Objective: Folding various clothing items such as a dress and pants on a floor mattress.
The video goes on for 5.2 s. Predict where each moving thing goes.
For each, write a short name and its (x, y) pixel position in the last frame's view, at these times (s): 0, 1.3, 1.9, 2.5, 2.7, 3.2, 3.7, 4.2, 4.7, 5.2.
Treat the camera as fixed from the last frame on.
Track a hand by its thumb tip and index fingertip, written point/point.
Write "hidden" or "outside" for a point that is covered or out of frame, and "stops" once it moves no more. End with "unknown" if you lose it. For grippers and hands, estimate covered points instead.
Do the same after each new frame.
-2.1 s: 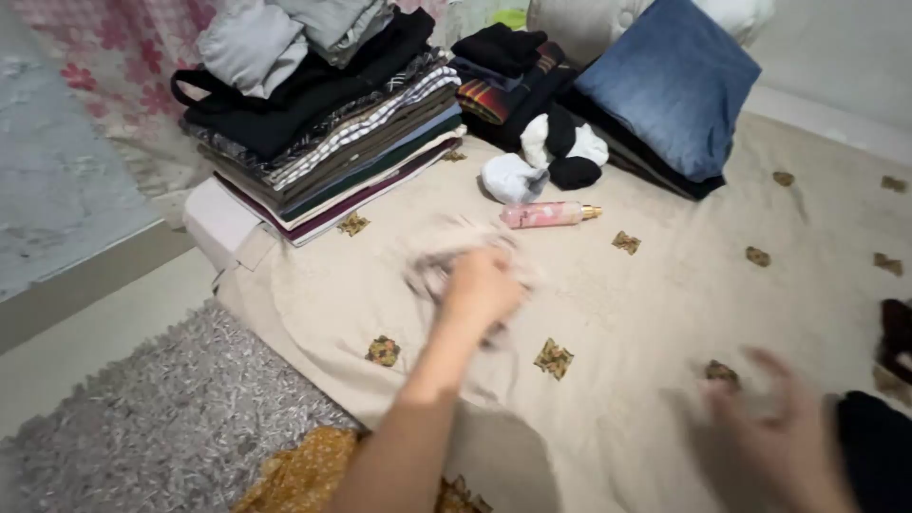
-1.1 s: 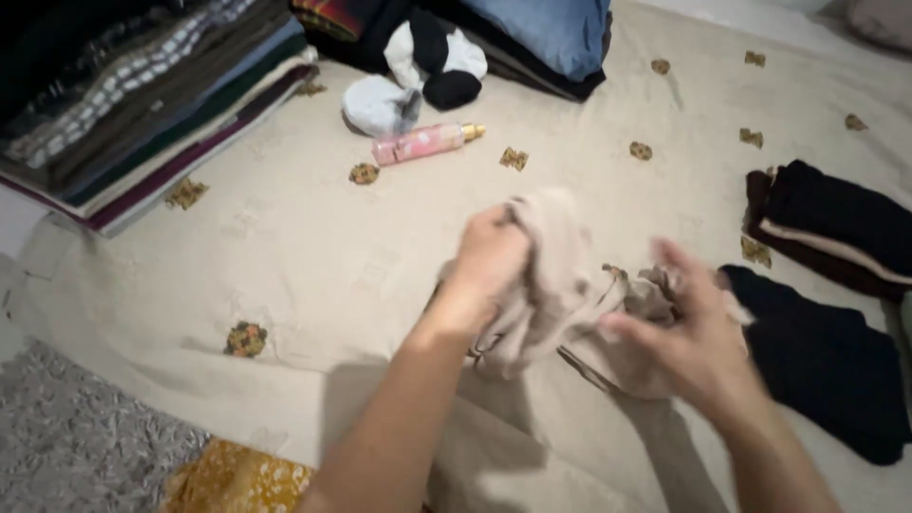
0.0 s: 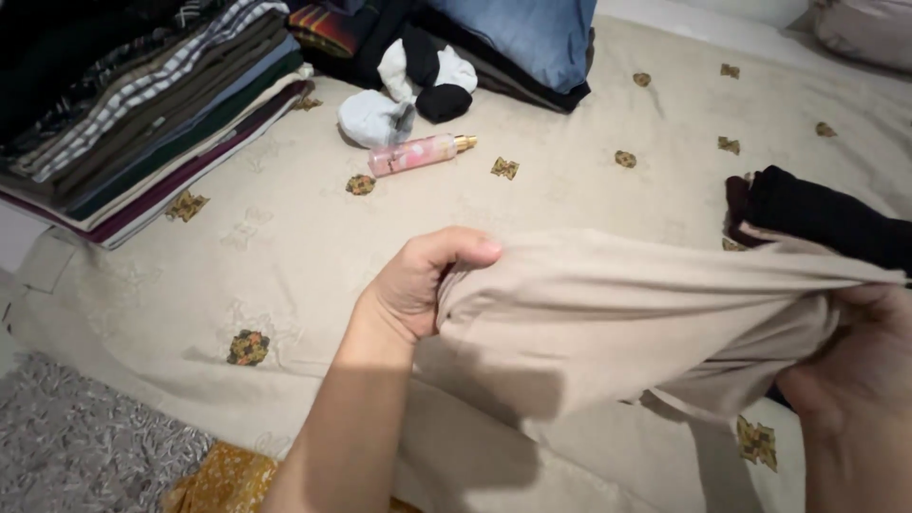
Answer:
beige garment: (627, 316) (560, 266) (551, 312) (570, 298) (562, 291) (533, 290) (572, 294) (580, 310) (575, 310) (510, 294)
left hand: (483, 251)/(510, 254) (409, 190)/(419, 142) (578, 322)/(558, 284) (546, 259)/(547, 264) (504, 213)/(507, 218) (522, 241)/(501, 208) (560, 300)/(529, 281) (516, 273)/(514, 267) (517, 257)/(526, 256) (463, 290)/(435, 280)
right hand: (825, 273)/(790, 215) (745, 263)/(692, 248) (608, 328)/(615, 311) (712, 263)/(698, 258) (718, 269)/(704, 264) (589, 334)/(593, 309) (717, 259)/(700, 248) (751, 255)/(728, 246) (726, 264)/(703, 266) (588, 382)/(591, 348)

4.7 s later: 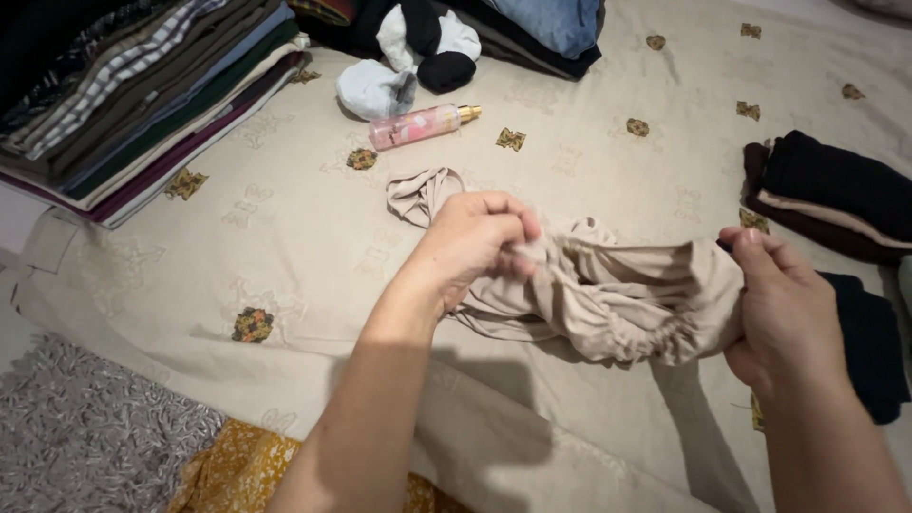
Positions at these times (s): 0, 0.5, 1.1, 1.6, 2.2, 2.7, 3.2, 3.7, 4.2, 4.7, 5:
beige garment: (584, 288) (516, 272) (539, 264) (570, 271) (584, 249) (597, 287) (611, 299) (618, 307) (588, 307) (572, 306) (561, 268)
left hand: (522, 233)/(532, 231) (467, 268)/(438, 259) (453, 152)/(456, 138) (443, 148)/(448, 148) (541, 231)/(531, 151) (550, 268)/(572, 245) (574, 307)/(577, 286) (573, 344)/(567, 312) (563, 208)/(602, 220) (548, 216)/(589, 227) (542, 240)/(583, 224)
right hand: (750, 235)/(724, 238) (598, 362)/(602, 326) (602, 290)/(595, 287) (691, 263)/(671, 253) (651, 262)/(628, 243) (630, 325)/(665, 262) (684, 279)/(673, 241) (712, 255)/(668, 248) (677, 265)/(644, 253) (633, 289)/(656, 252) (594, 311)/(592, 260)

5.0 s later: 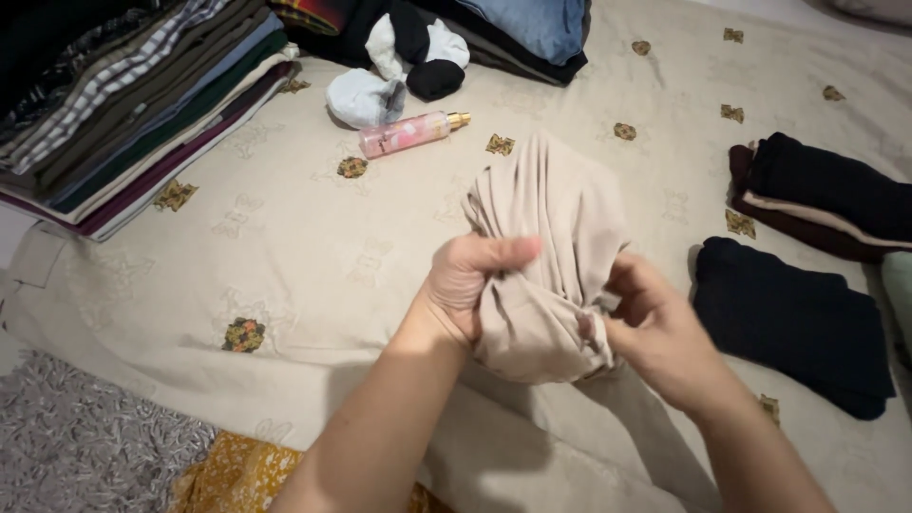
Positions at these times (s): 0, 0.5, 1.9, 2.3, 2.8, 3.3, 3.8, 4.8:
beige garment: (549, 271) (574, 302) (556, 263) (561, 293) (535, 286) (537, 291) (543, 285) (527, 307)
left hand: (528, 243)/(569, 227) (586, 320)/(582, 287) (513, 275)/(551, 232) (482, 220)/(474, 222) (617, 317)/(611, 246) (555, 226)/(573, 203) (520, 224)/(528, 197) (568, 271)/(591, 250)
right hand: (582, 312)/(580, 262) (698, 247)/(688, 228) (698, 246)/(687, 239) (801, 248)/(801, 230) (666, 267)/(654, 242) (584, 297)/(593, 260) (642, 260)/(631, 251) (599, 298)/(607, 277)

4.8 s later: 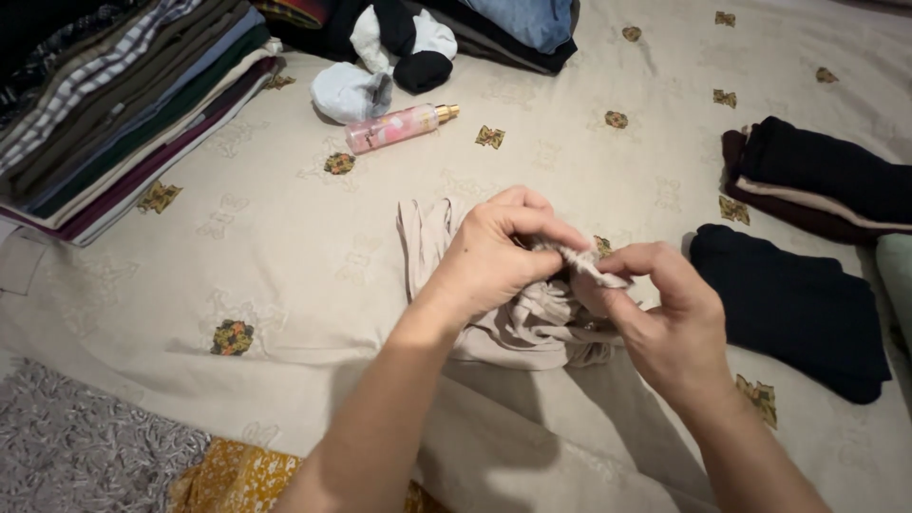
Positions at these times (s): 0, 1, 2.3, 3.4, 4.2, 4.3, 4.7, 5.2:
beige garment: (520, 302) (523, 306) (523, 304) (530, 255) (501, 248) (503, 249) (558, 234) (574, 271)
left hand: (560, 265)/(583, 243) (566, 258)/(562, 235) (572, 272)/(585, 224) (470, 143)/(440, 146) (440, 133)/(419, 127) (431, 132)/(414, 128) (354, 122)/(343, 124) (352, 121)/(343, 126)
right hand: (593, 291)/(600, 269) (600, 272)/(614, 251) (609, 288)/(603, 248) (656, 273)/(665, 238) (544, 334)/(575, 265) (570, 315)/(570, 306) (822, 207)/(829, 193) (794, 226)/(803, 207)

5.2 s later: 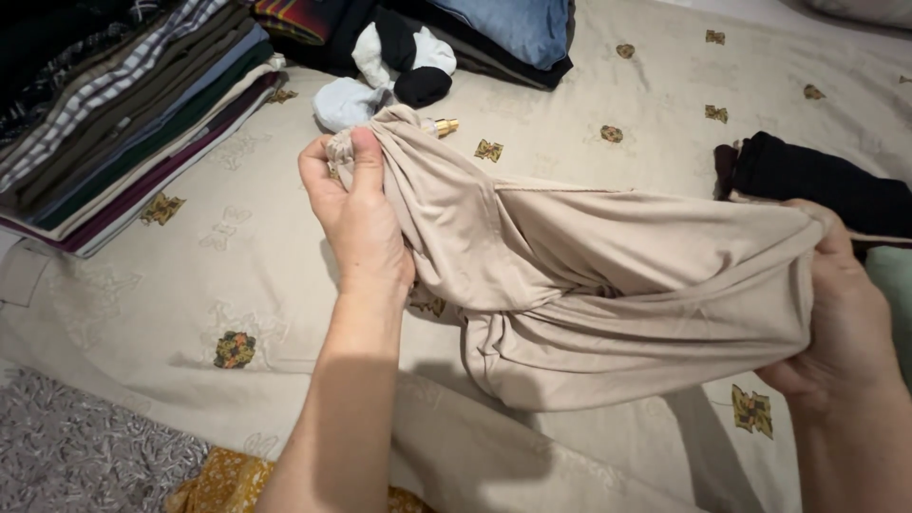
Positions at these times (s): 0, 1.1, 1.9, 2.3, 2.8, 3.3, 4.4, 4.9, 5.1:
beige garment: (570, 278) (535, 299) (523, 288) (526, 285) (534, 285) (540, 295) (554, 312) (576, 316) (567, 306)
left hand: (356, 136)/(347, 140) (544, 314)/(522, 301) (549, 239)/(554, 231) (542, 227)/(539, 221) (525, 258)/(549, 244) (531, 253)/(549, 243) (550, 265)/(577, 259) (548, 291)/(558, 275) (548, 250)/(568, 242)
right hand: (778, 235)/(786, 216) (697, 270)/(702, 244) (596, 284)/(577, 279) (600, 291)/(577, 284) (587, 337)/(615, 266) (620, 334)/(618, 289) (612, 350)/(612, 341) (648, 277)/(651, 260) (635, 288)/(673, 255)

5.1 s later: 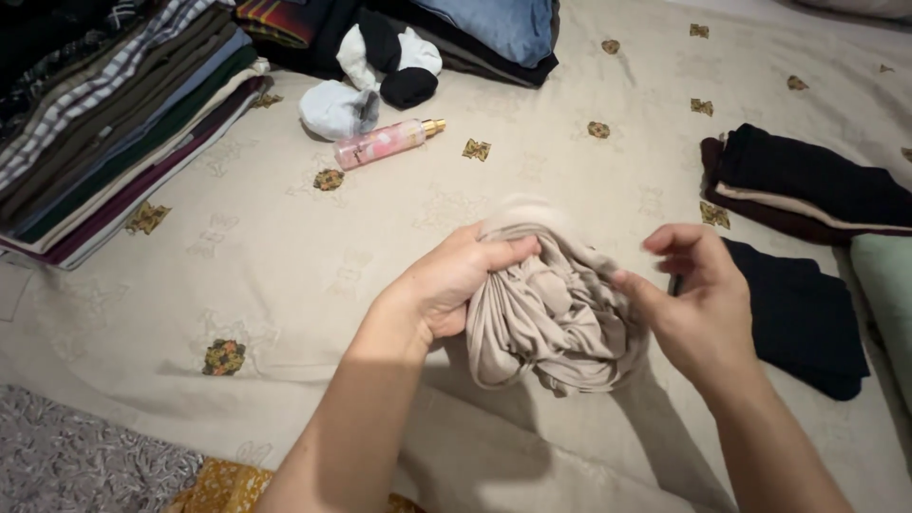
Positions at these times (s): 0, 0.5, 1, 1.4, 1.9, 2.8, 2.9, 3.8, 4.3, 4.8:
beige garment: (553, 302) (533, 278) (552, 283) (545, 300) (548, 294) (546, 288) (539, 290) (583, 277) (636, 324) (616, 304)
left hand: (533, 246)/(553, 238) (518, 279)/(541, 166) (500, 313)/(554, 172) (501, 339)/(572, 202) (515, 254)/(539, 226) (501, 225)/(527, 210) (489, 210)/(539, 223) (522, 248)/(508, 219) (540, 362)/(546, 312) (459, 239)/(453, 235)
right hand: (623, 281)/(659, 248) (628, 272)/(608, 269) (706, 283)/(669, 274) (594, 327)/(579, 255) (691, 278)/(703, 279) (689, 250)/(693, 243) (629, 276)/(639, 227) (719, 247)/(653, 221) (816, 219)/(715, 204) (831, 231)/(771, 218)

